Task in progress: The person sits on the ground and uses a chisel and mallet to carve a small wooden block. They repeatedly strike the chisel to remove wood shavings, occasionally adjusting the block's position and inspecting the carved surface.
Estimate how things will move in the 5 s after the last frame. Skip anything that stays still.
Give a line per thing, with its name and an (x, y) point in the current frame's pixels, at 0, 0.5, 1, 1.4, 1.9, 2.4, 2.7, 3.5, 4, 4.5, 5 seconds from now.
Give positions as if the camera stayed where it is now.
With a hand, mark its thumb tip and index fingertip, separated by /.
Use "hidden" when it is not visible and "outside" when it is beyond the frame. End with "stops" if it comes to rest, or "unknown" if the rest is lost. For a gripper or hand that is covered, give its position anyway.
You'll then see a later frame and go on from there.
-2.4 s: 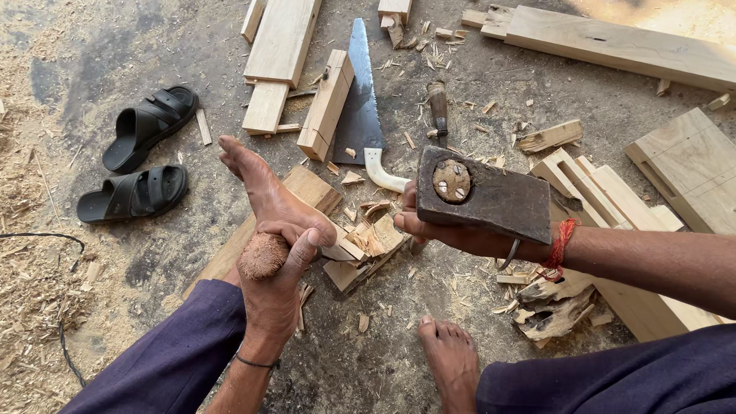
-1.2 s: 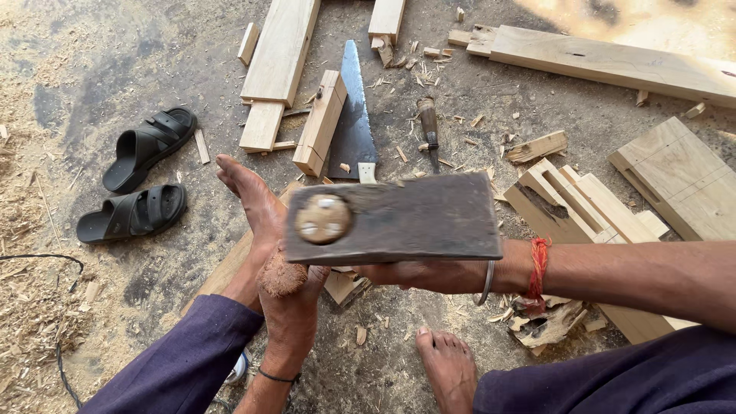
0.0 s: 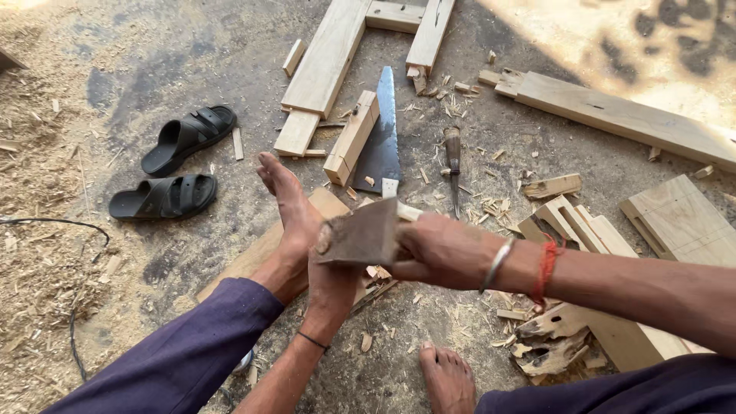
iron adze-head hammer with wooden handle: (362, 236) (381, 232) (388, 237) (407, 206) (406, 211) (355, 250) (393, 266) (379, 230) (392, 207) (378, 260) (387, 245)
wide chisel with worn reddish wooden handle: hidden hidden hidden (312, 296) (310, 272) hidden hidden (318, 286) (320, 267) (322, 271) (324, 274)
left hand: (374, 252)/(368, 243) (384, 248)/(378, 239) (386, 250)/(378, 237) (368, 277)/(356, 282) (360, 260)/(345, 265) (367, 274)/(354, 256) (368, 283)/(360, 272) (363, 275)/(346, 276) (359, 259)/(344, 267) (378, 272)/(374, 261) (378, 264)/(367, 247)
right hand: (399, 273)/(397, 265) (388, 254)/(403, 252) (388, 262)/(394, 252) (402, 254)/(399, 242) (407, 265)/(401, 253) (429, 366)/(431, 349) (430, 364)/(430, 346) (397, 271)/(410, 264) (392, 259)/(383, 240) (412, 279)/(404, 265) (409, 286)/(396, 258)

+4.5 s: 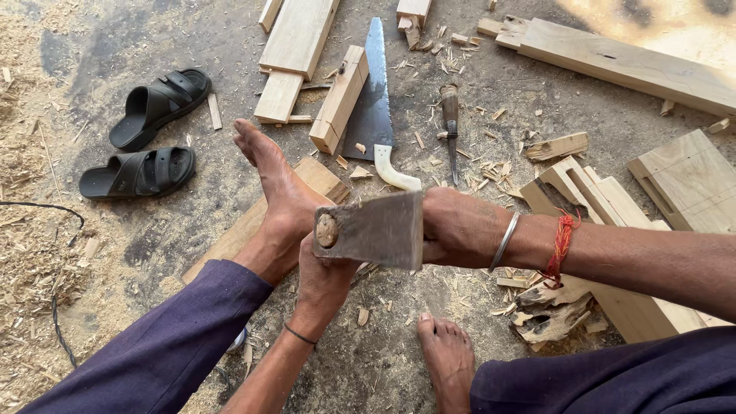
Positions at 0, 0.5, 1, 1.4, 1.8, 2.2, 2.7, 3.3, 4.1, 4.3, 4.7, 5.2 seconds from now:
iron adze-head hammer with wooden handle: (370, 231) (379, 215) (449, 168) (504, 170) (502, 172) (500, 170) (474, 158) (488, 164) (471, 186) (465, 188) (447, 179) (472, 182)
wide chisel with worn reddish wooden handle: (304, 248) (307, 251) (310, 255) (385, 290) (355, 316) stops
small pale wooden block with carved end: (354, 236) (354, 236) (354, 236) (354, 236) (354, 236) (354, 236) (346, 221) (319, 196) (295, 201) (300, 200) (305, 203) (323, 228)
left hand: (371, 244)/(366, 232) (370, 235)/(359, 217) (359, 257)/(344, 262) (412, 288)/(393, 286) (386, 267)/(369, 275) (356, 242)/(345, 237) (350, 235)/(352, 236) (333, 228)/(325, 232) (332, 202)/(302, 213) (339, 201)/(310, 216) (333, 198)/(307, 216) (335, 199)/(319, 212)
right hand: (407, 250)/(399, 236) (404, 258)/(389, 228) (416, 221)/(413, 220) (441, 213)/(436, 204) (439, 214)/(433, 206) (434, 213)/(427, 208) (417, 210)/(417, 201) (427, 209)/(424, 203) (413, 232)/(415, 227) (410, 231)/(411, 221) (402, 229)/(418, 222) (408, 242)/(414, 230)

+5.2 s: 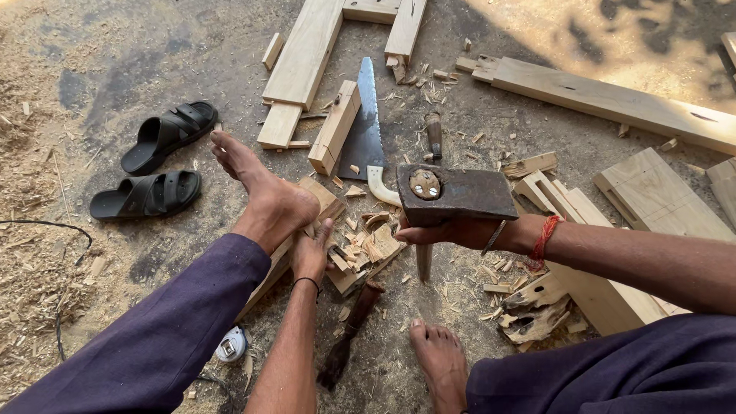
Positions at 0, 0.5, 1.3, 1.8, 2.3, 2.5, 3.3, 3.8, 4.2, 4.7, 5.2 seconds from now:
iron adze-head hammer with wooden handle: (454, 195) (465, 236) (450, 230) (461, 219) (464, 222) (469, 226) (361, 192) (330, 222) (315, 225) (305, 243) (305, 232)
wide chisel with worn reddish wooden handle: (352, 325) (352, 325) (318, 257) (318, 188) (334, 207) (331, 206) (317, 234) (294, 267) hidden hidden hidden
small pale wooden block with carved end: (323, 238) (339, 221) stops
left hand: (331, 218)/(316, 232) (280, 191)/(278, 210) (284, 221)/(238, 179) (334, 198)/(336, 182) (373, 211)/(356, 214) (370, 209)/(354, 215) (356, 227)/(345, 234) (336, 256)/(334, 255) (331, 265)/(325, 259) (317, 269)/(312, 251) (307, 247)/(304, 241)
right hand: (400, 249)/(404, 240) (422, 350)/(423, 331) (423, 361)/(419, 329) (448, 216)/(409, 223) (447, 226)/(405, 246) (444, 224)/(405, 247) (379, 241)/(388, 241) (358, 256)/(367, 248) (354, 255)/(366, 263) (357, 271)/(371, 267) (404, 323)/(408, 309)

